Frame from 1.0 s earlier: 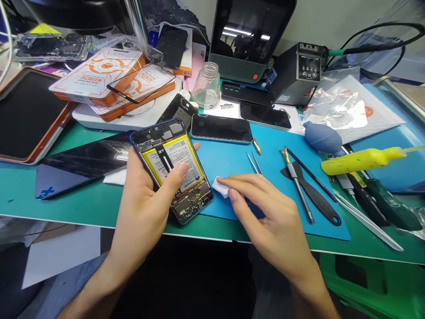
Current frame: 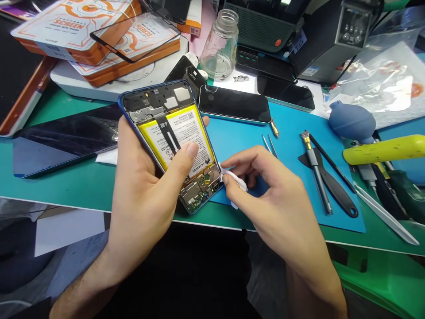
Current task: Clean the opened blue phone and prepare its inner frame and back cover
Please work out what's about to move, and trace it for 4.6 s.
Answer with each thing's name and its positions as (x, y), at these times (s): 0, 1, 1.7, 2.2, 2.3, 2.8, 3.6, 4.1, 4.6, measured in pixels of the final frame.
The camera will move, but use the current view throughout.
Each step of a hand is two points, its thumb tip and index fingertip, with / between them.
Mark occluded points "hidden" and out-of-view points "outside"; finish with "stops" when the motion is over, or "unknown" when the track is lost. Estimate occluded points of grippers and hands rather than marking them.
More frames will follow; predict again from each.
opened blue phone with exposed battery: (173, 144) (153, 132) (99, 123) hidden hidden hidden hidden hidden (129, 118)
small white cleaning cloth: (234, 183) (232, 179) (227, 178) (223, 187) (224, 186) (221, 184) (203, 203) (183, 237) (256, 184)
left hand: (200, 145)/(180, 106) (194, 157)/(141, 82) unknown
right hand: (227, 173)/(224, 169) (229, 173)/(231, 162) (230, 164)/(237, 158) (226, 167)/(238, 154) (228, 166)/(243, 150) (222, 165)/(243, 142) (203, 175)/(226, 153) (200, 199)/(215, 162) (252, 187)/(266, 169)

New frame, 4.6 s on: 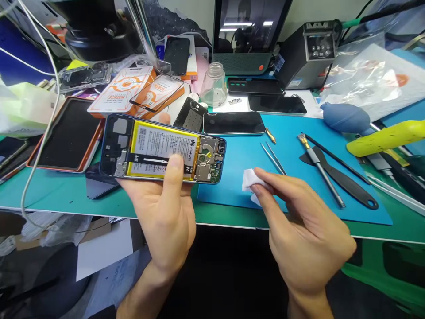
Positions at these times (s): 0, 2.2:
opened blue phone with exposed battery: (163, 152) (174, 146)
small white cleaning cloth: (252, 183) (221, 190)
left hand: (178, 156)/(122, 124) (201, 162)/(123, 131)
right hand: (251, 187)/(255, 171) (231, 189)/(223, 190)

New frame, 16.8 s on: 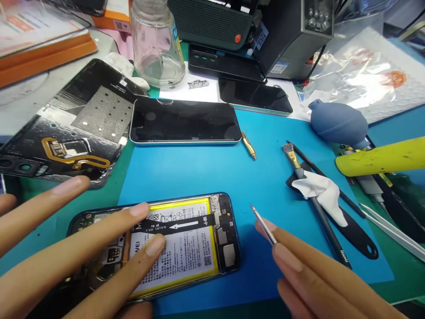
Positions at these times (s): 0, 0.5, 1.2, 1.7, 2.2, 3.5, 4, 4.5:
opened blue phone with exposed battery: hidden hidden (176, 234) (165, 246) (165, 246) hidden hidden hidden
fine metal tweezers: hidden hidden (342, 298) outside (323, 244) hidden hidden (306, 235)

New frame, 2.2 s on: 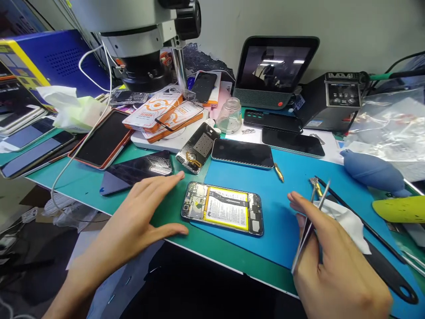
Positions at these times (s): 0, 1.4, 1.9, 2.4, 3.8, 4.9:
opened blue phone with exposed battery: (222, 209) (222, 211) (223, 209) (228, 210) (325, 206) (241, 215)
fine metal tweezers: (310, 226) hidden hidden (301, 221) hidden (317, 195)
left hand: (183, 225)/(182, 175) (195, 240)/(177, 165) (201, 239)/(181, 165) (225, 253)/(193, 160) (413, 268)/(325, 158) (237, 168)/(274, 181)

